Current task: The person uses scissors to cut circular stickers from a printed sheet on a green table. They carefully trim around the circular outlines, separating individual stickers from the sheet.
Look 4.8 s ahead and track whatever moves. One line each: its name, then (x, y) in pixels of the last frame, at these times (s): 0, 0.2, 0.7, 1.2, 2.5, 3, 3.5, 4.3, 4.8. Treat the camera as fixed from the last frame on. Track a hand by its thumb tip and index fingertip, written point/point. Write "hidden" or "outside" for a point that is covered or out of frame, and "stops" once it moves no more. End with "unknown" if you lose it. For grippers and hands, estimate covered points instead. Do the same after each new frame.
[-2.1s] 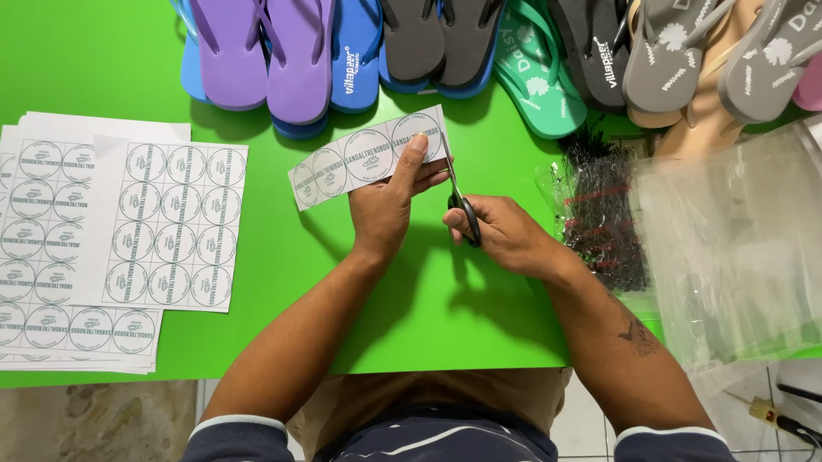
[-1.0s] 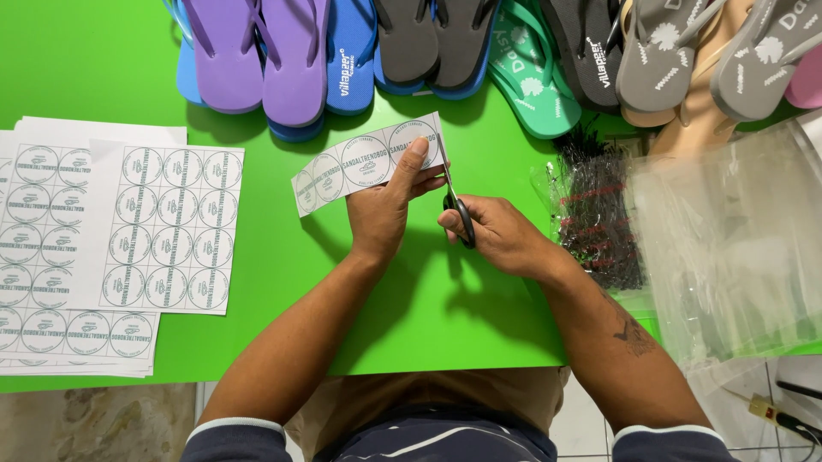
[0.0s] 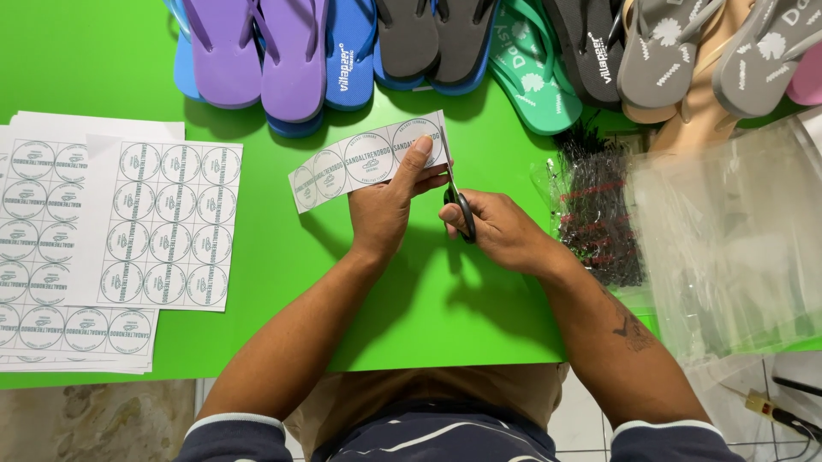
black-handled scissors: (453, 189) (454, 189) (453, 188) (454, 187) (455, 186) (455, 186) (458, 186) (457, 185) (486, 161)
strip of printed round stickers: (369, 159) (370, 159) (370, 159) (370, 163) (374, 166) (373, 166) (378, 168) (378, 169) (385, 168)
left hand: (431, 143)/(426, 137) (430, 144)/(425, 138) (429, 140)/(426, 135) (431, 144)/(424, 135) (438, 148)/(428, 135) (437, 148)/(426, 135) (444, 150)/(432, 135) (442, 153)/(430, 137) (445, 159)/(431, 141)
right hand: (439, 201)/(452, 232) (439, 202)/(452, 233) (439, 202)/(451, 233) (441, 202)/(454, 233) (440, 199)/(453, 230) (440, 199)/(454, 230) (444, 198)/(454, 228) (441, 199)/(455, 229) (475, 159)/(465, 204)

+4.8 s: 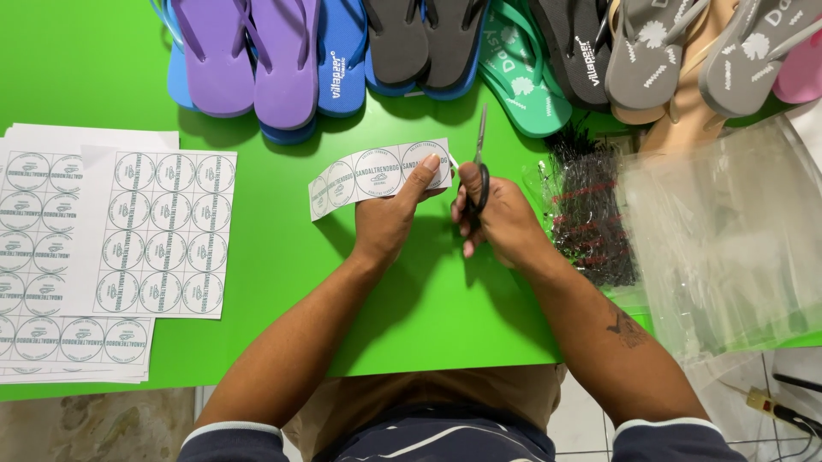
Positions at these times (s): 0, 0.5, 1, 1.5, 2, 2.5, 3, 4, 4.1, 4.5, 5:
black-handled scissors: (477, 164) (521, 144) (527, 136) (553, 144) (564, 137) (560, 137) (564, 131) (448, 202) stops
strip of printed round stickers: (378, 173) (391, 177) (355, 150) (389, 159) (409, 154) (403, 157) (399, 154) (350, 136) (351, 137) (381, 153) (384, 157)
thin white paper sliver: (453, 163) hidden hidden hidden hidden hidden hidden (480, 154) stops
left hand: (437, 163)/(422, 146) (455, 171)/(435, 153) (398, 141)/(403, 153) (433, 159)/(430, 162) (440, 157)/(437, 167) (419, 152)/(422, 142) (445, 144)/(445, 179) (390, 134)/(383, 126) (392, 134)/(382, 125) (419, 154)/(415, 148) (423, 155)/(424, 156)
right hand: (466, 163)/(457, 207) (461, 178)/(494, 156) (485, 152)/(479, 151) (482, 149)/(514, 139) (504, 144)/(539, 135) (499, 147)/(532, 135) (504, 140)/(529, 134) (434, 225)/(451, 244) (431, 221)/(451, 248) (435, 221)/(443, 250) (433, 216)/(441, 250)

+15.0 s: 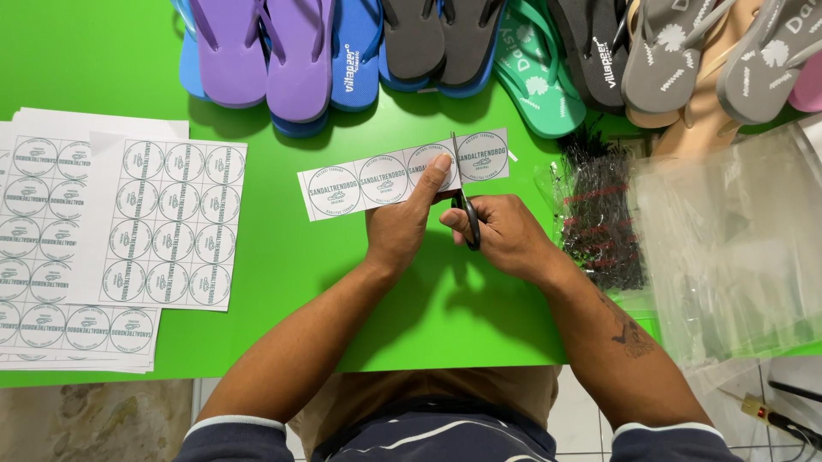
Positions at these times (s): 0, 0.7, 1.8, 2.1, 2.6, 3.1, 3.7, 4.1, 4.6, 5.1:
black-handled scissors: (461, 190) (459, 190) (562, 140) (550, 141) (480, 180) (542, 164) (595, 146) (584, 152) (565, 156) (546, 152)
strip of printed round stickers: (406, 175) (405, 176) (372, 157) (375, 150) (335, 158) (384, 153) (469, 99) (483, 121) (433, 135) (431, 134)
single square-cut sticker: hidden hidden (445, 166) (445, 166) (439, 169) (438, 171) (438, 173) (422, 169) (424, 176) (424, 176)
left hand: (449, 162)/(431, 150) (454, 167)/(438, 150) (446, 145)/(436, 178) (436, 152)/(430, 176) (396, 132)/(405, 150) (446, 155)/(442, 167) (478, 194)/(454, 168) (478, 200)/(448, 165) (426, 154)/(425, 151) (416, 147)/(420, 158)
right hand: (442, 209)/(458, 243) (440, 209)/(459, 244) (522, 145)/(512, 148) (505, 153)/(502, 153) (438, 199)/(458, 175) (475, 166)/(492, 155) (535, 143)/(568, 143) (525, 147)/(562, 148) (508, 154)/(545, 149) (491, 162)/(526, 149)

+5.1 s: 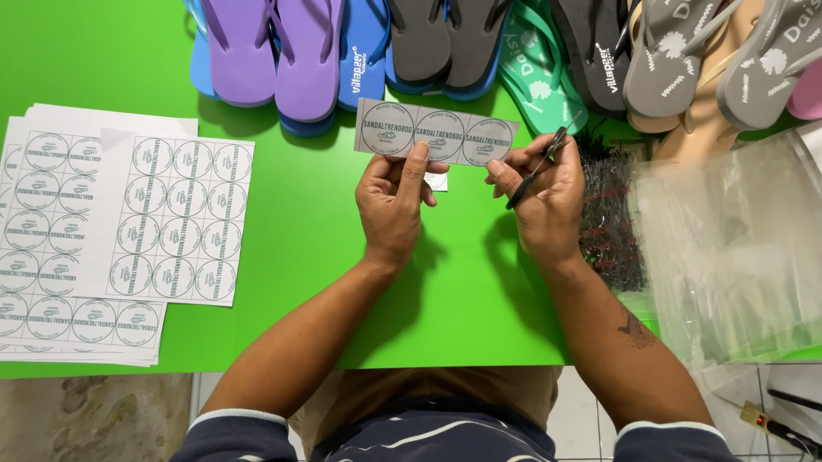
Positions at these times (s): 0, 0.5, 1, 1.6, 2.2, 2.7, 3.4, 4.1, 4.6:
black-handled scissors: (550, 154) (568, 153) (565, 153) (541, 155) (460, 207) (464, 205) stops
strip of printed round stickers: (437, 135) (443, 147) (438, 149) (403, 125) (400, 125) (432, 147) stops
left hand: (422, 147)/(426, 158) (453, 156)/(447, 165) (456, 160)/(453, 168) (420, 135)/(421, 143) (417, 138)/(414, 143) (448, 157)/(448, 161) stops
right hand: (495, 164)/(530, 151) (508, 158)/(543, 146) (505, 160)/(541, 145) (502, 166)/(489, 165) (442, 223)/(451, 247) (445, 217)/(452, 249) stops

